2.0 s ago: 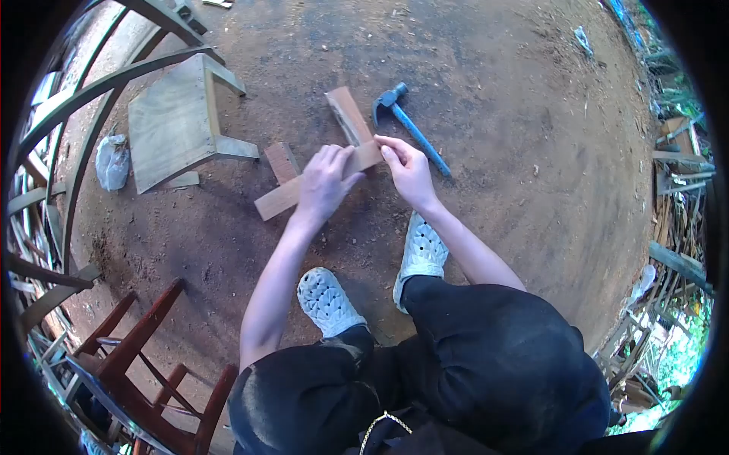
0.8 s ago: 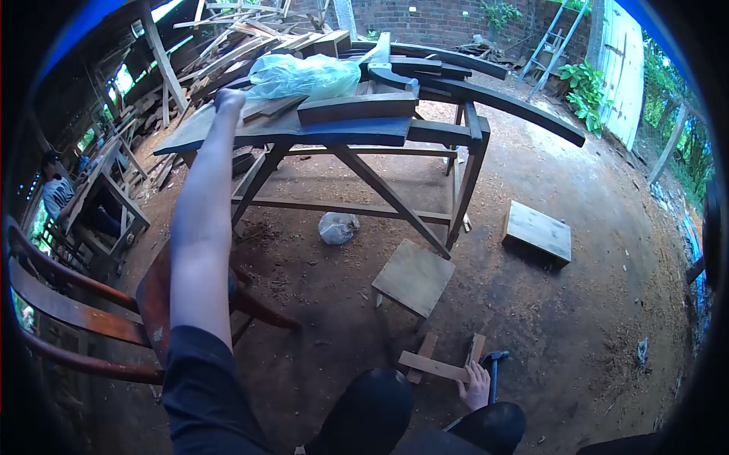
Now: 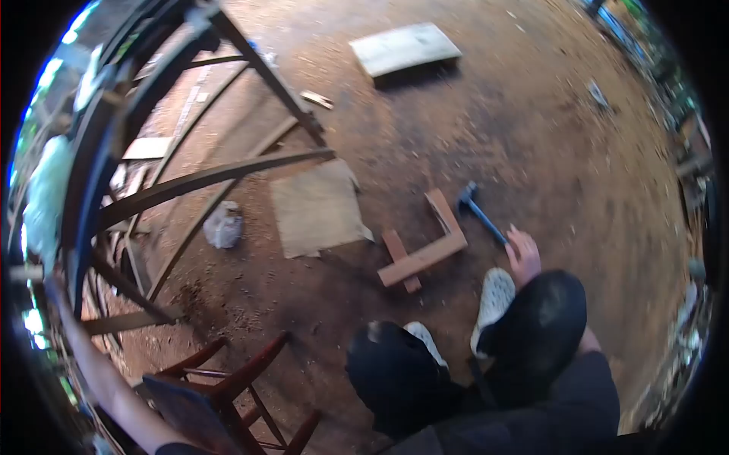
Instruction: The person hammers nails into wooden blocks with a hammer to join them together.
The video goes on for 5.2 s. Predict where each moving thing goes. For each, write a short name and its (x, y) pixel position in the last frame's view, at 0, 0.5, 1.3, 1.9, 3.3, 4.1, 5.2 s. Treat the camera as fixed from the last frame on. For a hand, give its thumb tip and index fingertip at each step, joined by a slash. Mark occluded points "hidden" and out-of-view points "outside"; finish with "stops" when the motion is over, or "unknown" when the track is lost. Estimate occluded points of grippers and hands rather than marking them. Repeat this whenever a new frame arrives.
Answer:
blue-handled claw hammer: (483, 217) (483, 217) (483, 217) (483, 217) (483, 217) (475, 209) (484, 241)
left hand: (58, 260)/(57, 259) (52, 276)/(49, 273) (452, 240)/(454, 234) (458, 238)/(459, 232) stops
right hand: (508, 246)/(509, 233) (497, 211)/(498, 199) (480, 209)/(482, 204) (472, 228)/(469, 225) (463, 234)/(463, 233) (475, 218)/(480, 209) (486, 257)/(487, 248)

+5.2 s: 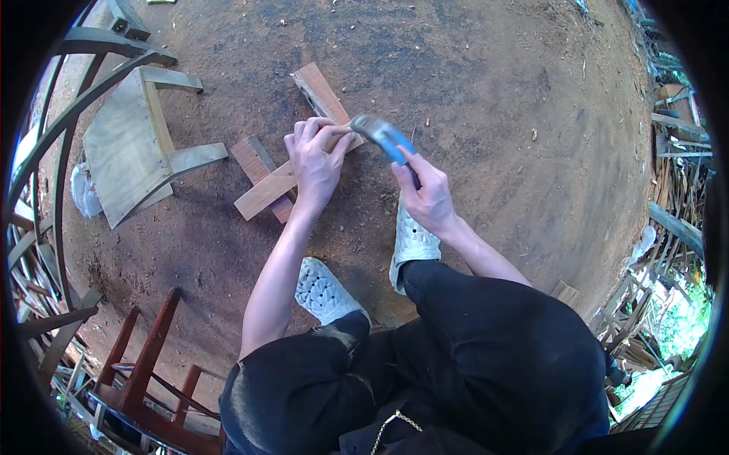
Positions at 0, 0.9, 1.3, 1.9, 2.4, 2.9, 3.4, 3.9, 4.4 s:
blue-handled claw hammer: (390, 142) (396, 146) (405, 139) (391, 154) (385, 163) (406, 149) (380, 139) (373, 145) (408, 126)
long flat wooden slat: (284, 180) (283, 179) (319, 156) stops
left hand: (350, 135)/(344, 130) (349, 135)/(343, 129) (343, 162)/(323, 130) (336, 162)/(322, 136) stops
right hand: (395, 168)/(397, 152) (401, 171)/(403, 152) (410, 164)/(410, 145) (392, 177)/(397, 153) (396, 183)/(402, 169) (400, 170)/(406, 159) (385, 157)/(394, 152) (382, 159)/(389, 153) (405, 150)/(408, 144)

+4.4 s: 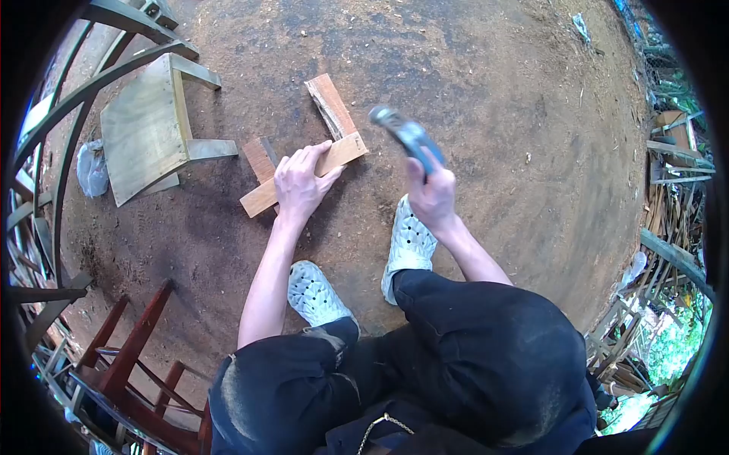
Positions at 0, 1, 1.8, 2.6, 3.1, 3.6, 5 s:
blue-handled claw hammer: (412, 139) (383, 158) (374, 152) (391, 144) (387, 147) (435, 108) (440, 123)
long flat wooden slat: (326, 160) (327, 159) (323, 162) (322, 159) (325, 158) (305, 171) (290, 202)
wooden block with rough bark edge: (331, 107) (331, 107) (331, 107) (331, 107) (331, 107) (331, 107) (368, 219)
left hand: (339, 169)/(327, 145) (339, 169)/(328, 144) (339, 167)/(327, 142) (338, 167)/(326, 143) (339, 166)/(326, 143) (321, 180)/(292, 147) (243, 185)/(222, 176)
right hand: (406, 162)/(410, 157) (393, 175)/(398, 166) (384, 169)/(385, 161) (392, 162)/(398, 166) (388, 166)/(394, 163) (434, 113)/(444, 119) (279, 235)/(313, 203)

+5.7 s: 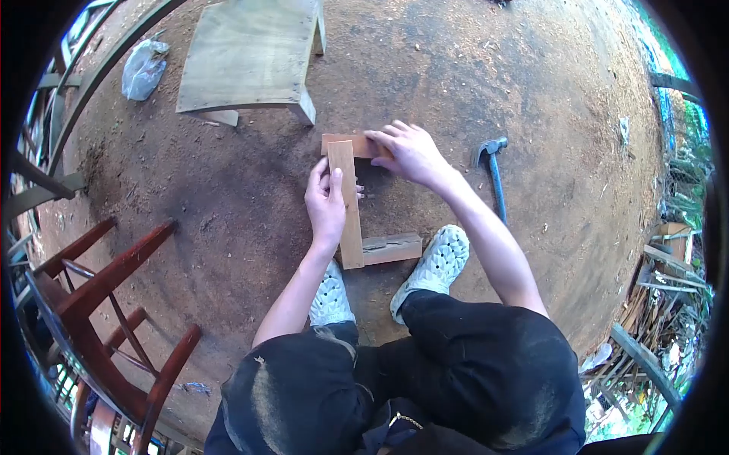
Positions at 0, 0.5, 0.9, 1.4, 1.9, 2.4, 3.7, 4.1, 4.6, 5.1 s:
long flat wooden slat: (347, 205) (384, 163) (389, 156) (387, 159) (388, 158) (383, 159) (384, 158) (385, 158) (389, 156) (337, 160)
wooden block with rough bark edge: (387, 249) (334, 231) (320, 220) (321, 221) (301, 197) stops
reddish-brown wooden block: (361, 146) (430, 175) (431, 173) (429, 175) (426, 175) (422, 176) (415, 180) (414, 181) (413, 194) (413, 194)
left hand: (338, 169)/(337, 157) (396, 149)/(402, 133) (398, 149)/(406, 137) (407, 168)/(411, 139) (409, 167)/(414, 137) (404, 166)/(408, 139) (411, 165)/(412, 138) (410, 167)/(411, 140) (413, 164)/(411, 139) (412, 154)/(405, 133)
right hand: (375, 164)/(369, 132) (408, 190)/(430, 167) (407, 184)/(428, 151) (402, 184)/(427, 148) (401, 184)/(426, 149) (401, 182)/(424, 151) (401, 181)/(426, 153) (401, 180)/(428, 153) (436, 162)/(434, 152) (431, 158)/(426, 149)

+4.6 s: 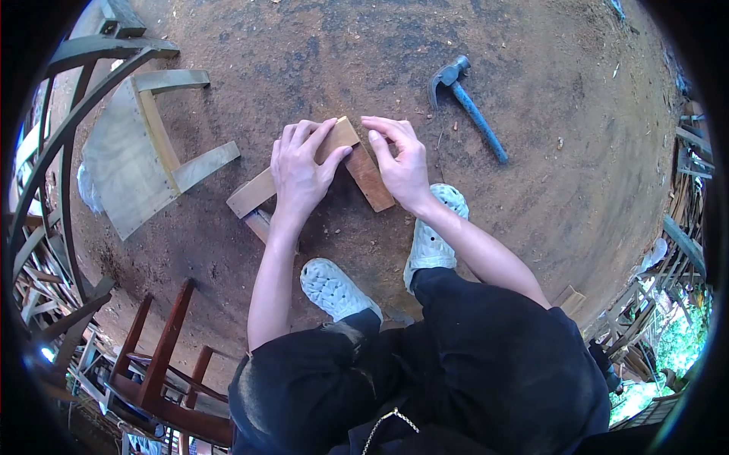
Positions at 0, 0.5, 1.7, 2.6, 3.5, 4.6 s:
long flat wooden slat: (322, 148) (283, 167) (293, 156) (319, 133) stops
left hand: (347, 150)/(333, 122) (338, 141)/(324, 118) (336, 128)/(335, 121) unknown
right hand: (373, 134)/(366, 123) (364, 133)/(357, 122) (353, 134)/(354, 119) (365, 120)/(375, 128) (495, 127)/(495, 139) (389, 115)/(386, 114)

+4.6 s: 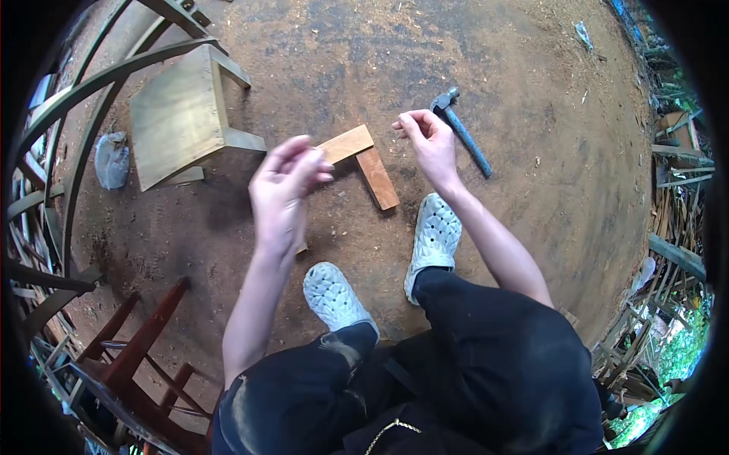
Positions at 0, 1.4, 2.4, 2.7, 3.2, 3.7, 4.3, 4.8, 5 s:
long flat wooden slat: (335, 149) (293, 183) (321, 175) (327, 174) (329, 176) (331, 175) (331, 173) (331, 169) (327, 167)
left hand: (315, 156)/(307, 136) (363, 152)/(349, 128) (361, 154)/(351, 128) (359, 154)/(351, 128) (362, 152)/(347, 131) (362, 152)/(347, 131) (361, 153)/(347, 130) (365, 152)/(347, 131) (358, 145)/(337, 126)
right hand: (402, 117)/(399, 119) (391, 130)/(384, 131) (378, 145)/(374, 140) (375, 147)/(373, 141) (374, 147)/(372, 141) (374, 147)/(372, 141) (374, 146)/(372, 141) (374, 144)/(371, 140) (375, 143)/(374, 136)

